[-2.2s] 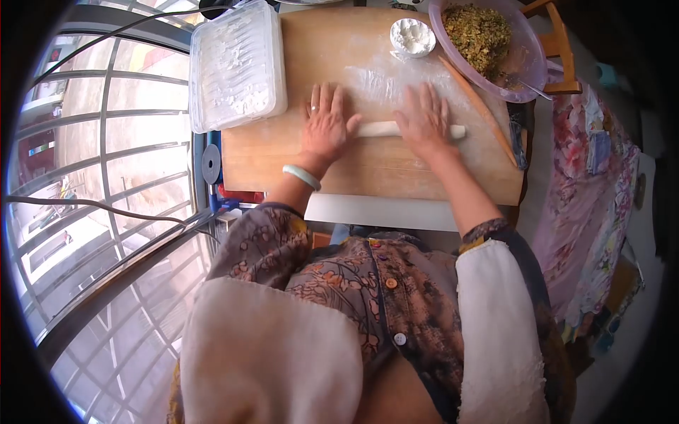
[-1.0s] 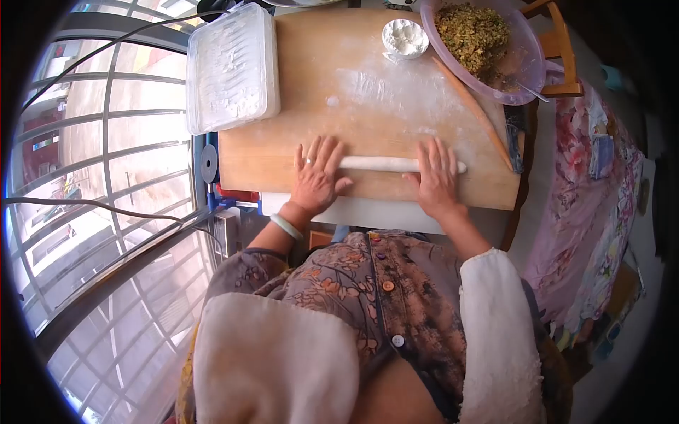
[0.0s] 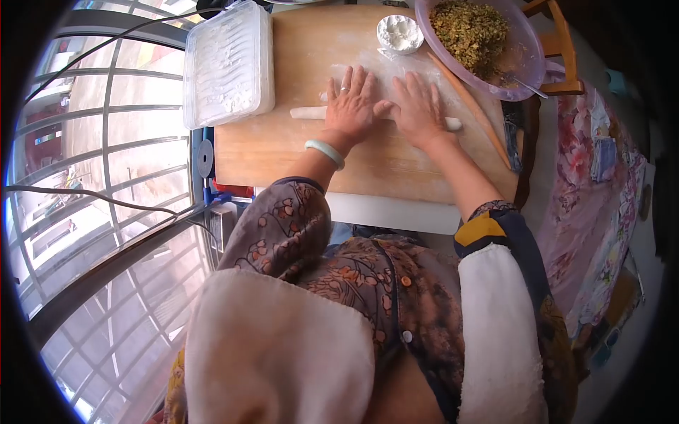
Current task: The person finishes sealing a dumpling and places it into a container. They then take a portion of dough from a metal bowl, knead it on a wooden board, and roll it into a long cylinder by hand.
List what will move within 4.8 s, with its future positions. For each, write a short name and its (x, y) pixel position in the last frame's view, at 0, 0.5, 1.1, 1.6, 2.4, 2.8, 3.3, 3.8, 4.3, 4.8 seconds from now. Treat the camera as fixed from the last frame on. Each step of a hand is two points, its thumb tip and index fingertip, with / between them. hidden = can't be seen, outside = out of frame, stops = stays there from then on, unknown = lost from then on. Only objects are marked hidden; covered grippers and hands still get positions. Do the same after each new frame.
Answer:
long white dough roll: (378, 113) (380, 112) (381, 124) (376, 146) (371, 156) (381, 116) (385, 128) (378, 154) (375, 152) (379, 115)
left hand: (393, 108)/(372, 74) (381, 97)/(366, 66) (375, 120)/(358, 87) (362, 176)/(354, 140) (348, 183)/(343, 144) (364, 97)/(357, 67) (353, 119)/(341, 79) (335, 162)/(320, 123) (333, 185)/(324, 144) (379, 126)/(365, 81)
right hand: (389, 104)/(398, 78) (403, 112)/(414, 84) (418, 144)/(435, 114) (365, 178)/(378, 139) (375, 195)/(395, 159) (395, 108)/(413, 84) (422, 135)/(440, 107) (417, 172)/(436, 144) (353, 187)/(365, 149) (370, 94)/(394, 71)

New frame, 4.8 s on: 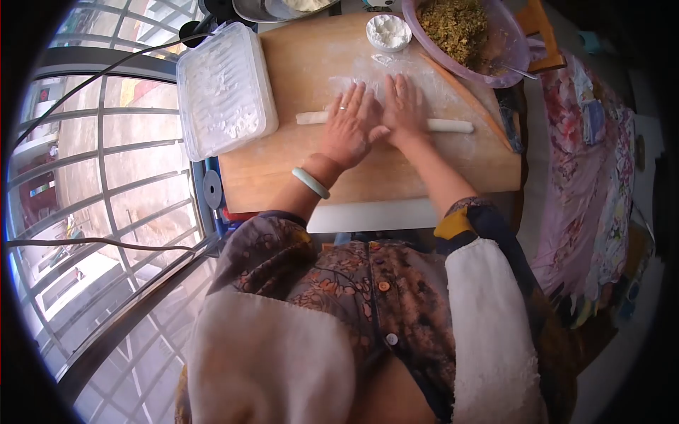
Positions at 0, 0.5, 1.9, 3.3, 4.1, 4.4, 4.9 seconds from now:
long white dough roll: (385, 121) (399, 117) (416, 109) (390, 158) (373, 118) (380, 159) (379, 127)
left hand: (389, 132)/(368, 90) (415, 126)/(401, 88) (425, 97)/(426, 69) (361, 156)/(344, 122) (342, 119)/(320, 91) (350, 196)/(332, 159) (335, 154)/(308, 121)
right hand: (371, 101)/(390, 75) (411, 123)/(424, 95) (450, 149)/(455, 139) (452, 161)/(454, 146) (358, 99)/(368, 69) (385, 184)/(384, 147) (378, 113)/(387, 83)

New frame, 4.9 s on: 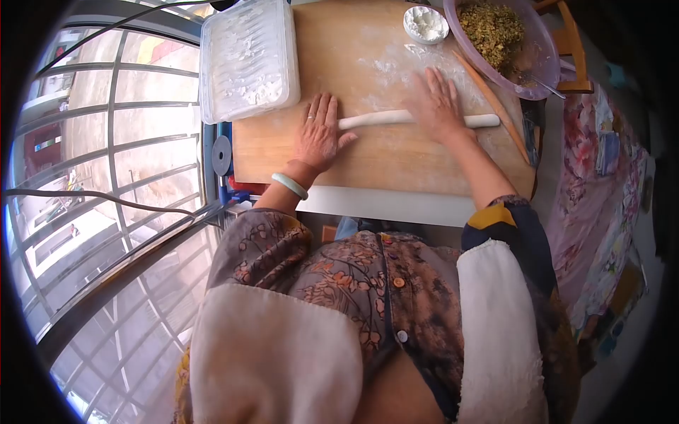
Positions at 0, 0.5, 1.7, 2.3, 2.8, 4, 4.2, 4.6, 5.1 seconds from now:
long white dough roll: (403, 116) (401, 126) (414, 147) (401, 162) (395, 156) (413, 148) (408, 155) (406, 136) (402, 127)
left hand: (354, 136)/(332, 98) (354, 139)/(323, 102) (407, 166)/(384, 127) (390, 196)/(377, 156) (373, 185)/(357, 142) (419, 178)/(410, 130) (412, 185)/(400, 140) (404, 149)/(392, 105) (381, 141)/(358, 99)
right hand: (404, 101)/(417, 73) (418, 124)/(430, 90) (450, 166)/(465, 131) (390, 200)/(399, 162) (398, 180)/(406, 143) (448, 180)/(466, 146) (455, 191)/(474, 161) (400, 155)/(408, 113) (383, 131)/(398, 94)

